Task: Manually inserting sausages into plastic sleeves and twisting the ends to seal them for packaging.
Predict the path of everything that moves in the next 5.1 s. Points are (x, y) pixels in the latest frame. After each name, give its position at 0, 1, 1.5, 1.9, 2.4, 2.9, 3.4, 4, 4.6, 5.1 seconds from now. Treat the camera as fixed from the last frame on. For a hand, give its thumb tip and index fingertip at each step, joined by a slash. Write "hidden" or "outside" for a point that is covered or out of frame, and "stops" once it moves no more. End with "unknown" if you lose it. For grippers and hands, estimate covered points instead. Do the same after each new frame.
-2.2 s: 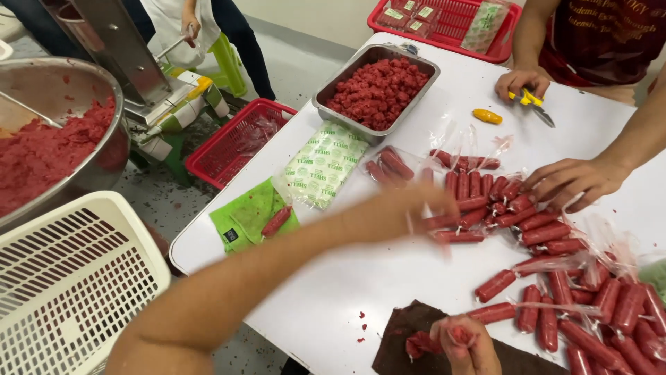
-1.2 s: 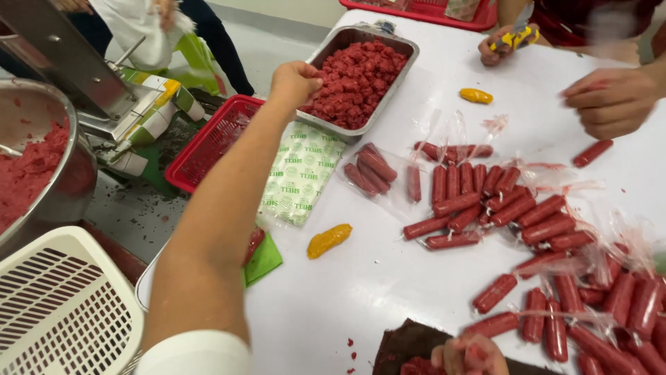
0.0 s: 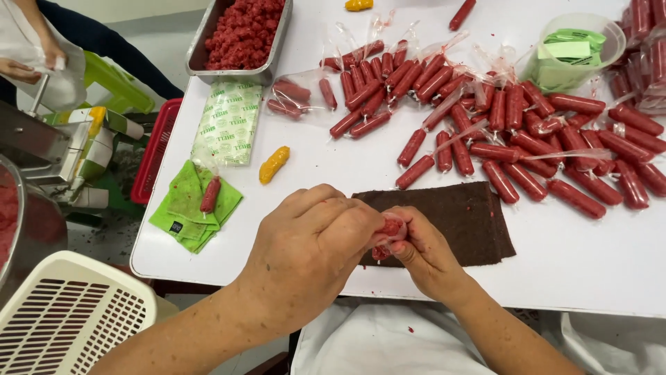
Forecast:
red sausage in clear plastic sleeve: (387, 235) (398, 233) (390, 234) (386, 254) (395, 247) (401, 263) (391, 251) (388, 251) (387, 244) (382, 245)
left hand: (366, 216)/(371, 226) (388, 223)/(393, 208) (373, 221)/(375, 225) (384, 215)/(392, 216) (401, 254)/(392, 259) (389, 257)/(383, 260) (388, 269)/(390, 256) (385, 249)/(390, 243) (358, 235)/(355, 216) (367, 227)/(363, 229)
right hand: (398, 244)/(383, 220) (401, 235)/(382, 218) (384, 226)/(376, 209) (405, 238)/(369, 220) (392, 261)/(389, 235) (389, 248)/(399, 261) (391, 256)/(370, 238) (393, 252)/(369, 240) (392, 244)/(373, 224) (374, 258)/(366, 208)

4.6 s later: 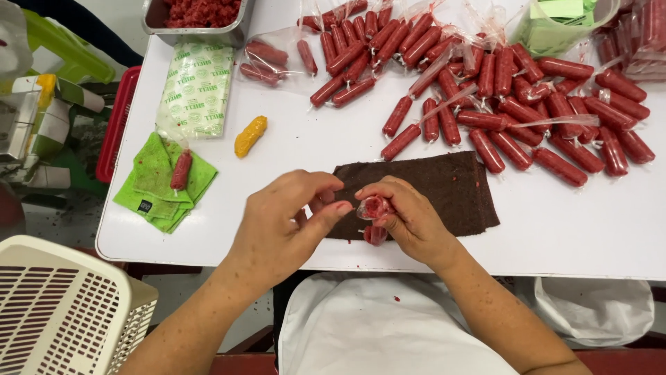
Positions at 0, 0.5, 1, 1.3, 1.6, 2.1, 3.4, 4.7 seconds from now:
red sausage in clear plastic sleeve: (375, 217) (370, 219) (379, 213) (381, 224) (377, 235) (376, 221) (374, 204) (375, 222)
left hand: (345, 208)/(341, 188) (353, 200)/(349, 202) (371, 212)/(371, 192) (372, 210)/(383, 201) (366, 214)/(376, 217) (356, 195)/(359, 186) (360, 201)/(365, 177) (361, 196)/(377, 207)
right hand: (380, 217)/(359, 196) (361, 232)/(352, 180) (387, 213)/(364, 194) (389, 214)/(365, 204) (380, 228)/(352, 206) (377, 221)/(394, 151) (381, 195)/(368, 208) (376, 210)/(351, 192)

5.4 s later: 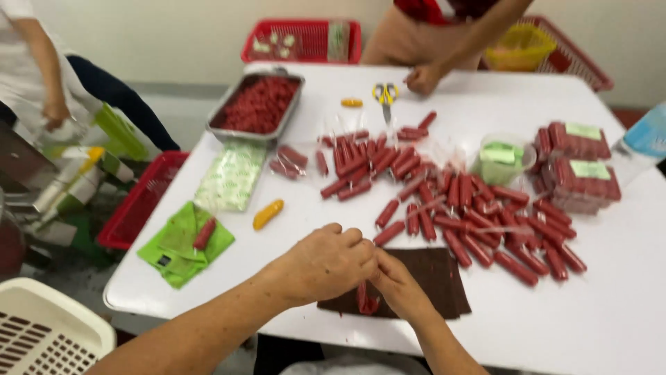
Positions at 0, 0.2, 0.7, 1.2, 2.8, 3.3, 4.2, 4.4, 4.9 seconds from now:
red sausage in clear plastic sleeve: (366, 292) (370, 288) (366, 296) (368, 282) (361, 258) (359, 260) (365, 296) (364, 295) (365, 267)
left hand: (362, 262)/(359, 270) (370, 261)/(365, 261) (364, 263)/(362, 267) (353, 240)/(366, 231) (248, 43)/(254, 25) (348, 257)/(355, 231) (356, 250)/(346, 243) (356, 251)/(346, 242) (363, 267)/(360, 229)
right hand: (367, 266)/(353, 264) (371, 259)/(356, 265) (366, 261)/(360, 263) (364, 253)/(355, 271) (381, 239)/(370, 250) (360, 243)/(354, 262) (356, 255)/(346, 264) (355, 257)/(346, 270) (372, 259)/(362, 265)

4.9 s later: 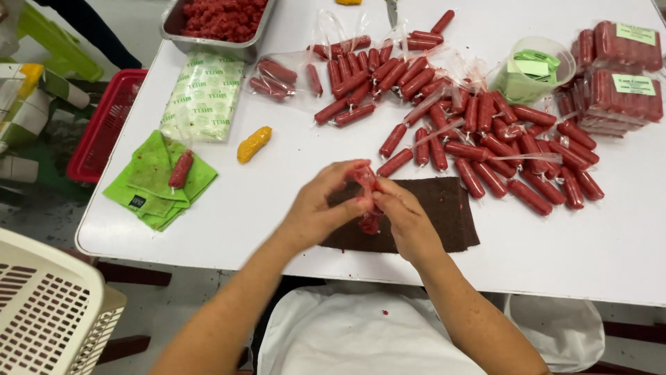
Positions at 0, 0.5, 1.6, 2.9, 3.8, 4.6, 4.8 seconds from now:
red sausage in clear plastic sleeve: (369, 204) (364, 209) (370, 242) (373, 251) (408, 205) (303, 290) (321, 270)
left hand: (369, 205)/(365, 160) (357, 165)/(363, 186) (371, 138)/(379, 160) (362, 215)/(379, 219) (403, 204)/(379, 208) (283, 249)/(297, 269) (249, 213)/(262, 232)
right hand: (377, 194)/(365, 201) (374, 205)/(356, 203) (377, 228)/(359, 230) (380, 239)/(373, 255) (376, 230)/(366, 233) (326, 250)/(317, 253) (348, 219)/(334, 221)

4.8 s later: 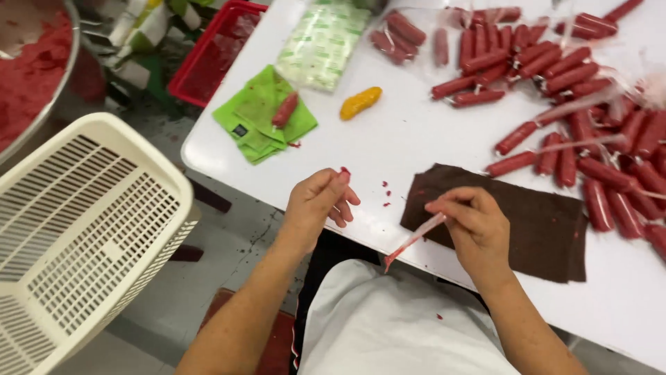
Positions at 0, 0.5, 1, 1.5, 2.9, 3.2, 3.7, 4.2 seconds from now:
red sausage in clear plastic sleeve: (401, 250) (394, 249) (410, 253) (434, 187) (469, 214) (464, 216) (475, 207) (473, 217)
left hand: (346, 172)/(351, 194) (400, 247)/(398, 259) (420, 231)/(431, 233) (452, 214)/(453, 227) (487, 213)/(494, 205) (489, 194)/(499, 195) (473, 177)/(471, 132) (478, 190)/(482, 187)
right hand: (445, 208)/(430, 206) (412, 229)/(405, 230) (447, 228)/(442, 224) (454, 204)/(449, 205) (473, 207)/(497, 198) (462, 202)/(456, 209) (495, 173)/(485, 171) (499, 191)/(492, 189)

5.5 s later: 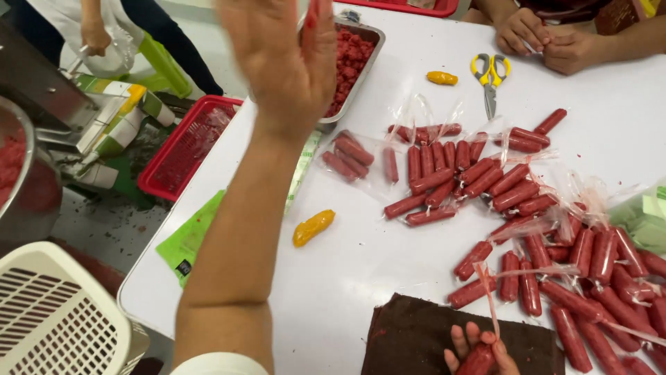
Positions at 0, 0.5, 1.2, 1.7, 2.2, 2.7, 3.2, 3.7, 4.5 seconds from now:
red sausage in clear plastic sleeve: (478, 360) (461, 367) (471, 335) hidden hidden hidden hidden hidden hidden
yellow wrapped sausage: (313, 227) (313, 227) (313, 227) (313, 227) (313, 227) (313, 227) (302, 198) (301, 205) (301, 205)
right hand: (497, 341)/(486, 336) (489, 340)/(479, 329) (535, 326)/(506, 299) (453, 367)/(468, 333) (419, 369)/(409, 348) (424, 368)/(414, 351) (428, 359)/(417, 344) (497, 369)/(504, 342) outside

